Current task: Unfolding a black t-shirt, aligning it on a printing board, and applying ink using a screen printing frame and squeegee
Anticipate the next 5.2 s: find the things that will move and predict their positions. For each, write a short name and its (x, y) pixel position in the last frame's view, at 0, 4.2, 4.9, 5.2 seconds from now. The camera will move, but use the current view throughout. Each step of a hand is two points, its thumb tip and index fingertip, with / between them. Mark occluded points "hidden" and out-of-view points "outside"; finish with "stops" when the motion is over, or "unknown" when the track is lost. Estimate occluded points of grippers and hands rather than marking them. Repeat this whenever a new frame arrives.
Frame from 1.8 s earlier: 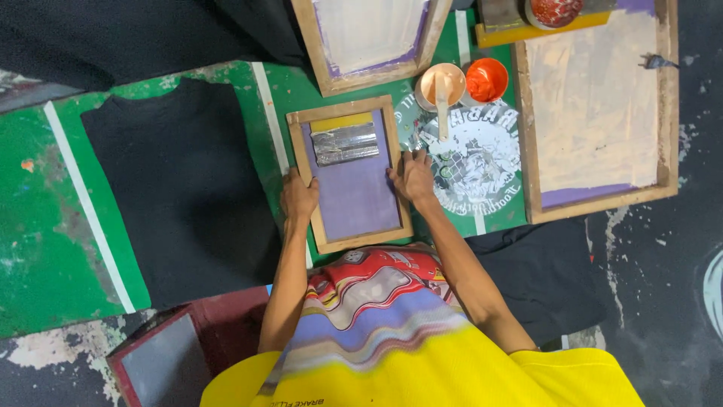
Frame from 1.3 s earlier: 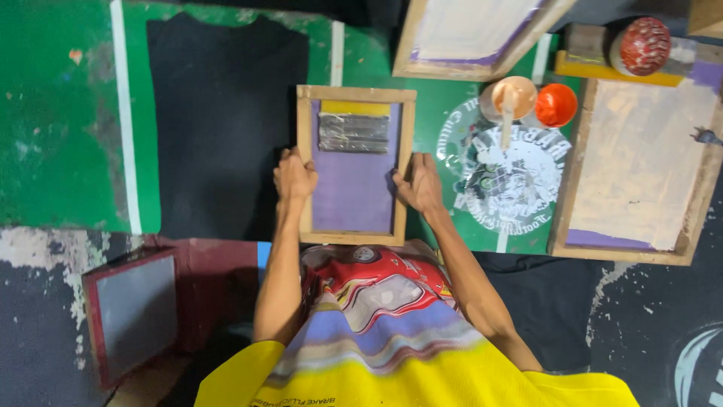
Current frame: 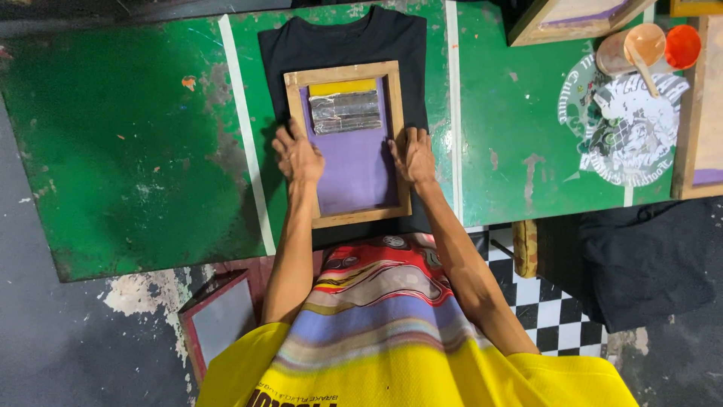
metal squeegee with yellow blade: (345, 107) (336, 115) (349, 155) (355, 191)
left hand: (315, 152)/(290, 121) (339, 132)/(345, 100) (348, 169)/(361, 142) (357, 207)/(364, 177)
right hand: (389, 142)/(406, 133) (672, 240)/(648, 267) (406, 141)/(409, 143) (404, 143)/(408, 146)

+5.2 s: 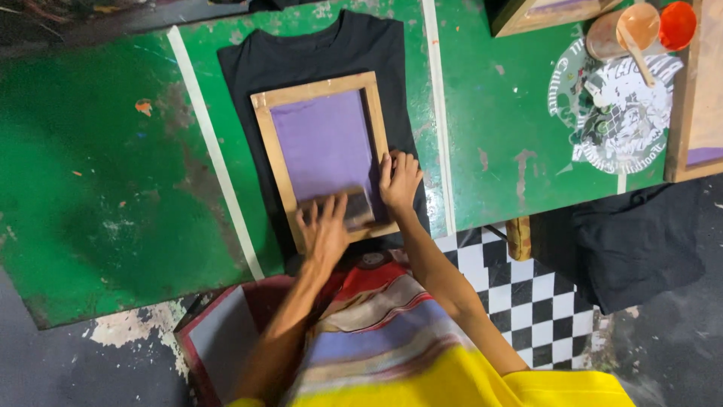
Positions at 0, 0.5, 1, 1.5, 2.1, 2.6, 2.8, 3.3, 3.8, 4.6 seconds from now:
metal squeegee with yellow blade: (336, 210) (317, 148) (320, 171) (319, 153) (317, 143) (330, 208) (335, 236) (309, 131) (311, 125) (320, 127)
left hand: (339, 227)/(344, 195) (318, 165)/(326, 131) (326, 190)/(329, 154) (321, 173)/(327, 139) (322, 170)/(324, 129) (333, 219)/(342, 190) (340, 250)/(345, 220) (309, 152)/(320, 116) (314, 143)/(321, 110) (323, 144)/(329, 110)

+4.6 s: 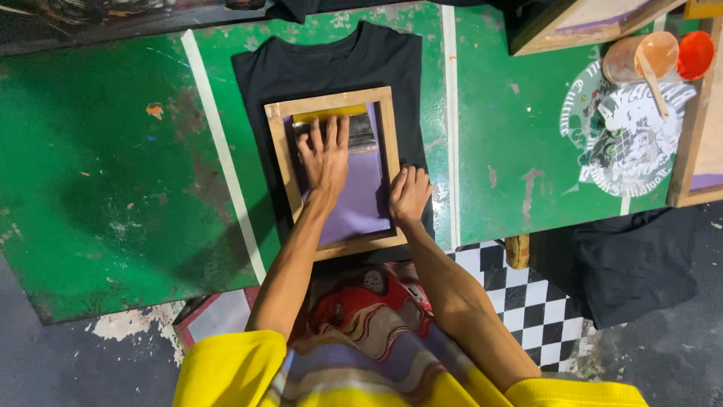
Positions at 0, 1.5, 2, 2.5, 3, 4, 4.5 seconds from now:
small wooden screen printing frame with purple mesh: (337, 173) (342, 197) (337, 223) (339, 234) (340, 224) (339, 185) (335, 176)
metal squeegee with yellow blade: (334, 131) (336, 141) (329, 155) (328, 171) (329, 177) (336, 156) (331, 143)
left hand: (336, 148)/(345, 115) (330, 257)/(331, 241) (323, 272)/(325, 255) (321, 279)/(321, 258) (322, 281)/(322, 260) (331, 223)/(327, 204) (324, 167)/(333, 122)
right hand: (403, 171)/(404, 169) (380, 252)/(383, 233) (380, 269)/(382, 251) (383, 280)/(384, 261) (382, 277)/(383, 258) (378, 238)/(391, 210) (393, 192)/(393, 171)

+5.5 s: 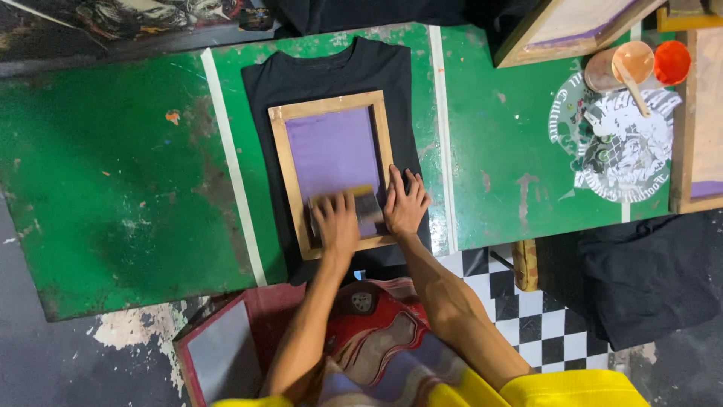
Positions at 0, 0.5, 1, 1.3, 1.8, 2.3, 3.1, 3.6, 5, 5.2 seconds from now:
metal squeegee with yellow blade: (346, 208) (335, 170) (328, 134) (330, 146) (338, 198) (339, 193) (349, 242) (331, 157) (327, 143) (326, 142)
left hand: (348, 217)/(345, 192) (345, 182)/(347, 164) (334, 152)/(332, 123) (334, 156)/(336, 133) (345, 206)/(343, 183) (344, 204)/(344, 180) (353, 248)/(355, 226) (335, 168)/(340, 143) (329, 149)/(333, 129) (330, 149)/(334, 130)

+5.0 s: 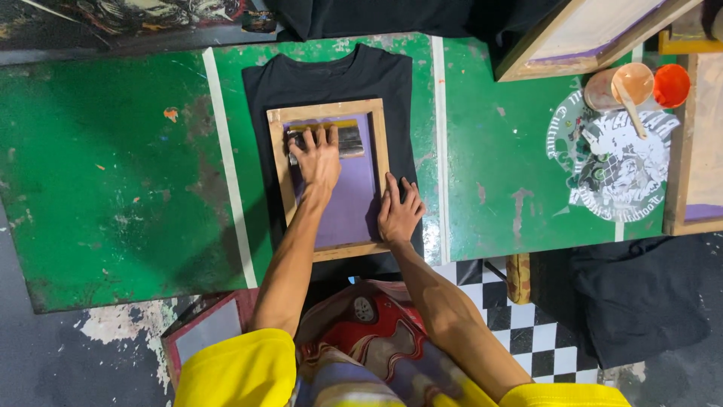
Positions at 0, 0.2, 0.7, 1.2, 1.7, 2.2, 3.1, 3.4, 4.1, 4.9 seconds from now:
small wooden screen printing frame with purple mesh: (331, 180) (331, 180) (331, 180) (331, 180) (331, 180) (331, 180) (331, 190) (330, 195) (331, 204) (331, 185)
metal squeegee with yellow blade: (325, 141) (325, 140) (330, 168) (338, 234) (330, 143) (328, 147) (322, 153) (321, 156) (321, 159) (326, 148)
left hand: (328, 148)/(332, 128) (328, 148)/(333, 128) (334, 175)/(337, 154) (345, 249)/(346, 218) (331, 164)/(335, 128) (322, 219)/(321, 191) (318, 270)/(313, 258) (317, 274)/(311, 254) (312, 277)/(310, 257) (328, 257)/(323, 237)
right hand: (387, 194)/(389, 174) (387, 193)/(388, 174) (387, 192)/(388, 172) (386, 194)/(387, 173) (387, 194)/(387, 174) (385, 197)/(385, 178) (377, 266)/(381, 251) (382, 271)/(385, 250) (381, 271)/(384, 254) (375, 261)/(379, 239)

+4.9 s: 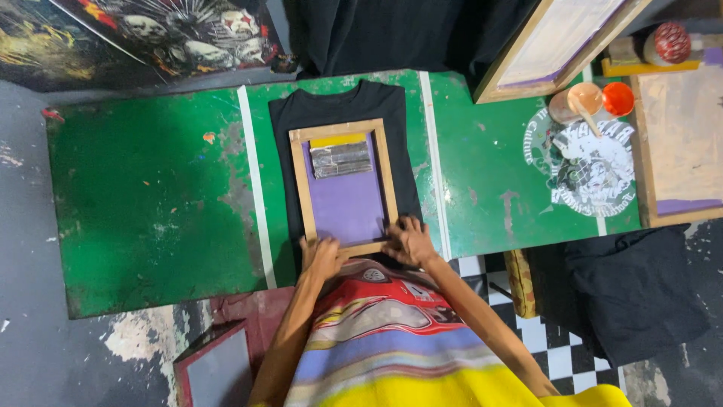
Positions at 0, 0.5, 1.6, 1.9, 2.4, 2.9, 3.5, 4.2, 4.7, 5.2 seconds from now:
small wooden screen printing frame with purple mesh: (345, 190) (338, 170) stops
metal squeegee with yellow blade: (340, 155) (337, 155) (345, 157) (351, 224) (340, 143) (358, 232) (342, 142) (346, 162) (346, 175) (343, 165)
left hand: (343, 258)/(338, 240) (335, 178)/(342, 143) (345, 168)/(346, 144) (354, 235)/(354, 210) (342, 157)/(343, 132) (358, 243)/(361, 219) (341, 157)/(345, 129) (348, 181)/(348, 151) (346, 193)/(351, 161) (343, 186)/(345, 150)
right hand: (386, 253)/(389, 234) (387, 191)/(390, 177) (387, 187)/(387, 173) (387, 189)/(386, 175) (392, 186)/(388, 175) (402, 182)/(394, 173) stops

